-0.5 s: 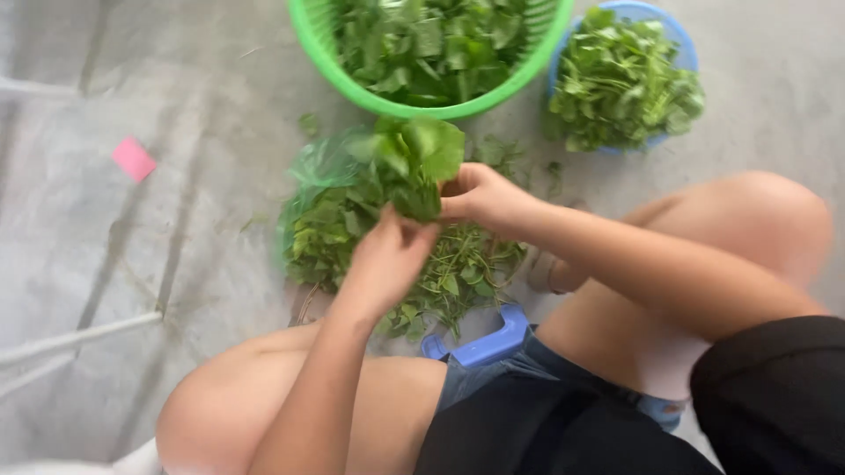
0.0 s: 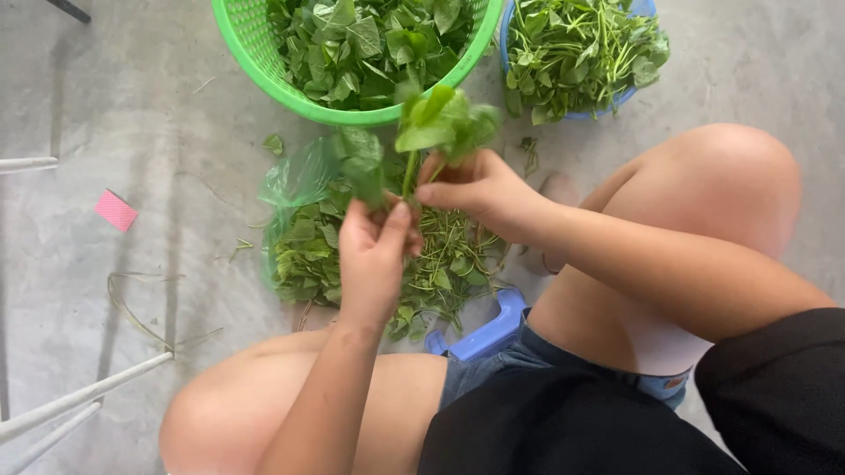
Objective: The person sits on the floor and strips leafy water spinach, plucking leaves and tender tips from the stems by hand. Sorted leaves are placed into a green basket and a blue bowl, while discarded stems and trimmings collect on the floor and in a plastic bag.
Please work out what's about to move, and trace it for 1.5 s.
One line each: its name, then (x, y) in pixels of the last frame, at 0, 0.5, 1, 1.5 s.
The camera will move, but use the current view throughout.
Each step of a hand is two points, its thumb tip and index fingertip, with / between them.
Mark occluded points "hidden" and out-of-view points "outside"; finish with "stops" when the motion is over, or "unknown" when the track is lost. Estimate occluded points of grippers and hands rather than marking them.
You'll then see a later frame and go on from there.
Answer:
leafy water spinach sprig: (409, 148) (374, 163) (340, 157) (354, 184)
left hand: (404, 206)/(402, 196) (368, 205)/(364, 200) (347, 204)/(342, 198) (340, 232)/(334, 219)
right hand: (425, 193)/(421, 187) (411, 197)/(400, 184) (407, 181)/(404, 170) (499, 44)/(486, 49)

